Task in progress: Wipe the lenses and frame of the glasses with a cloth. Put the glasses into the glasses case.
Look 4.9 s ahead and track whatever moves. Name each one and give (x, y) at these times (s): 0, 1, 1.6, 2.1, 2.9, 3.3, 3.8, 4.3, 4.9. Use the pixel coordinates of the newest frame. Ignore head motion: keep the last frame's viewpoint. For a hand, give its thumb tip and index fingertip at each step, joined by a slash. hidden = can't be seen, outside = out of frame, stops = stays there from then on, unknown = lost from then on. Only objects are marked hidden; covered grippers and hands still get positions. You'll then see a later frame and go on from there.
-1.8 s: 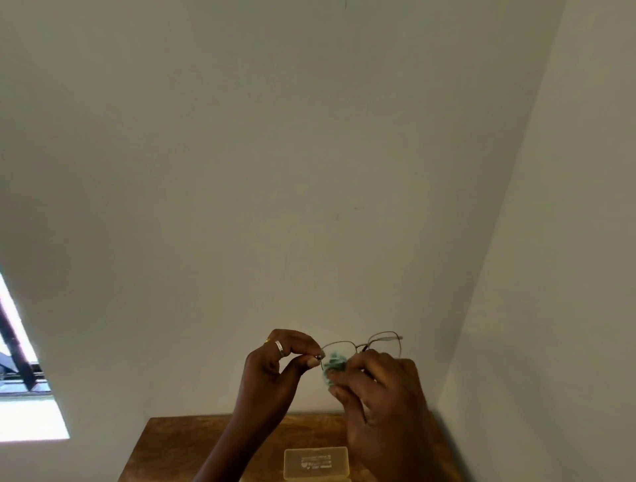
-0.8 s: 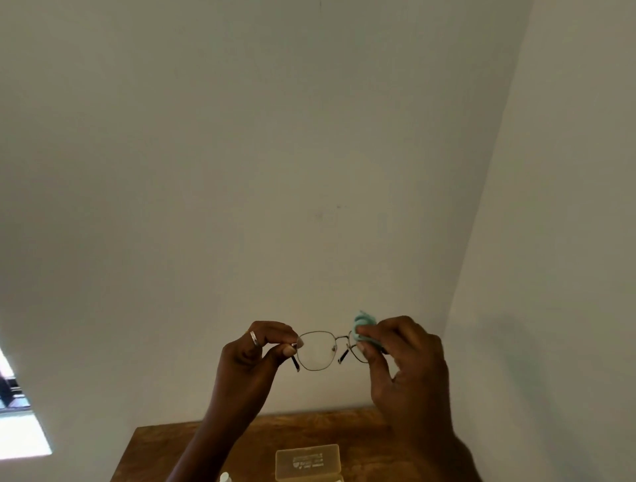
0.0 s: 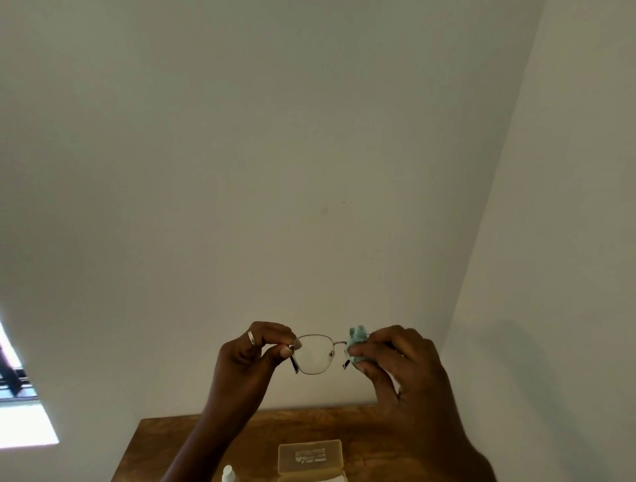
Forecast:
thin metal-framed glasses: (340, 345) (290, 358) (241, 401) (283, 395) (359, 405) (367, 408) (363, 413) (344, 426) (324, 463)
light teal cleaning cloth: (357, 342) (262, 472) outside outside stops
left hand: (291, 347)/(293, 347) (237, 361)/(240, 359) (186, 410)/(189, 411) (231, 398)/(234, 396) (303, 396)/(309, 394) (312, 400)/(316, 395) (313, 418)/(323, 407) (299, 431)/(306, 421) (291, 468)/(295, 464)
right hand: (361, 363)/(354, 347) (269, 477)/(263, 464) outside (340, 440)/(337, 434) (406, 410)/(398, 403) (416, 407)/(402, 418) (411, 413)/(397, 425) (383, 423)/(374, 435) (354, 452)/(351, 456)

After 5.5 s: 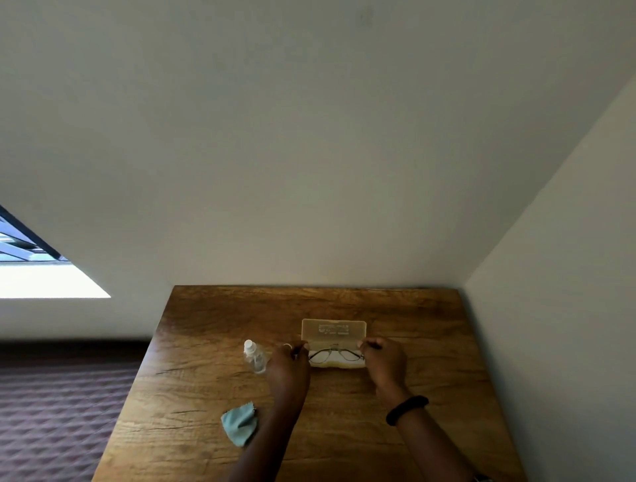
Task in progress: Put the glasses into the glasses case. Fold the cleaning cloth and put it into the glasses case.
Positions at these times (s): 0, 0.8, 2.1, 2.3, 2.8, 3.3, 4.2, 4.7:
light teal cleaning cloth: (240, 423) (240, 423) (238, 426) (237, 427) (235, 432) (317, 475) outside outside
left hand: (303, 345)/(301, 339) (307, 353)/(303, 346) (222, 418)/(219, 409) (222, 419)/(216, 410) (226, 421)/(228, 413) (312, 441)/(308, 439) outside/(321, 481) (308, 465)/(314, 464)
right hand: (359, 344)/(358, 342) (364, 351)/(368, 351) (273, 402)/(273, 403) (251, 399)/(250, 402) (253, 412)/(251, 410) (346, 424)/(342, 422) outside outside

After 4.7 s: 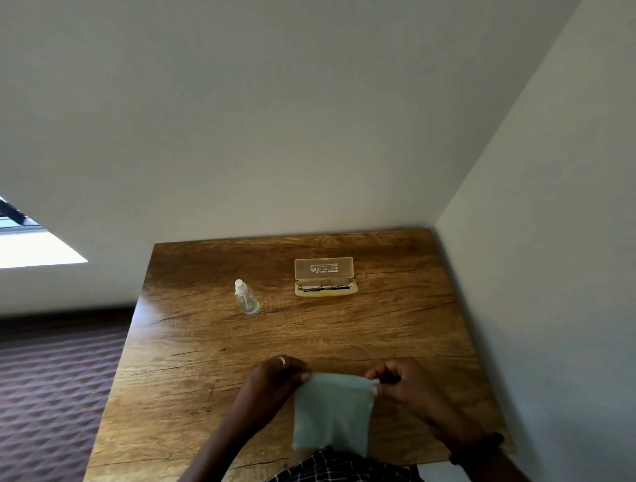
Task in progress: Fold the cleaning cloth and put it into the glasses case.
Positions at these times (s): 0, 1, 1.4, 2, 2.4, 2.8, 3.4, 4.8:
light teal cleaning cloth: (334, 411) (330, 357) (329, 359) (330, 372) (330, 375) (330, 376) (329, 374) (327, 364)
left hand: (304, 376)/(310, 374) (301, 322)/(303, 321) (297, 333)/(300, 328) (299, 384)/(299, 379) (302, 399)/(298, 395) (299, 401)/(296, 391) (302, 361)/(299, 358) (288, 361)/(286, 351)
right hand: (373, 392)/(368, 381) (357, 320)/(357, 320) (356, 328)/(354, 325) (368, 372)/(364, 367) (368, 392)/(366, 386) (369, 391)/(367, 387) (351, 356)/(354, 350) (364, 354)/(362, 335)

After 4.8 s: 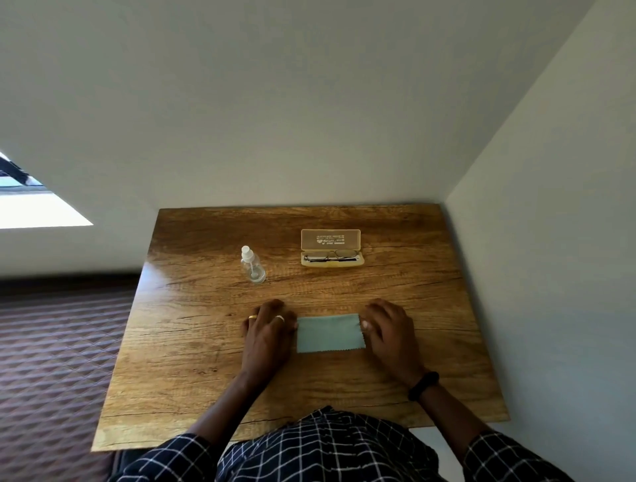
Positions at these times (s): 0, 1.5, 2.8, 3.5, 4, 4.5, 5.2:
light teal cleaning cloth: (330, 333) (329, 322) (350, 332) (347, 330) (347, 329) (346, 326) (351, 336)
left hand: (293, 328)/(291, 319) (304, 309)/(298, 315) (343, 300)/(342, 303) (330, 312)/(330, 308) (332, 316)/(330, 307) (331, 307)/(333, 305) (336, 340)/(337, 333)
right hand: (368, 324)/(366, 306) (311, 334)/(312, 338) (367, 340)/(368, 338) (362, 311)/(362, 310) (357, 320)/(353, 307) (356, 318)/(353, 311) (367, 337)/(360, 333)

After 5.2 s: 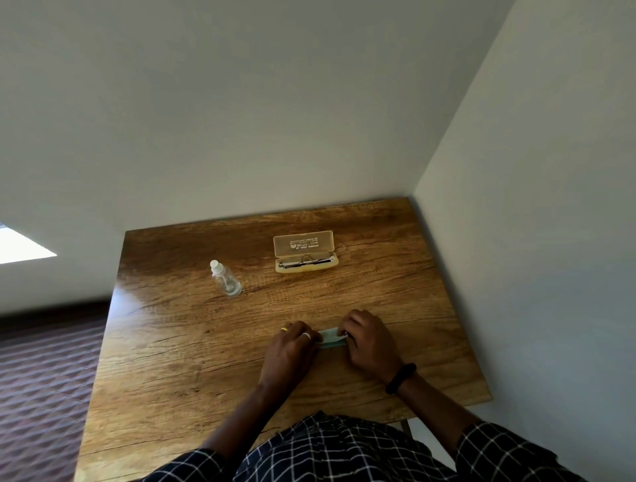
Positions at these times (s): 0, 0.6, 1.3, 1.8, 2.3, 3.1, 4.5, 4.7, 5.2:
light teal cleaning cloth: (332, 338) (332, 338) (327, 325) (311, 253) (308, 259) (305, 264) (307, 260) (307, 260) hidden
left hand: (318, 344)/(318, 337) (318, 336)/(313, 319) (315, 323)/(314, 320) (294, 247)/(290, 245) (297, 256)/(292, 254) (299, 286)/(270, 240) (297, 281)/(271, 237) (293, 282)/(274, 242) (289, 281)/(280, 258)
right hand: (347, 337)/(341, 334) (352, 330)/(346, 317) (336, 323)/(337, 319) (319, 246)/(321, 243) (316, 253)/(318, 252) (316, 259)/(322, 257) (333, 276)/(333, 229) (333, 274)/(332, 236) (334, 268)/(329, 249)

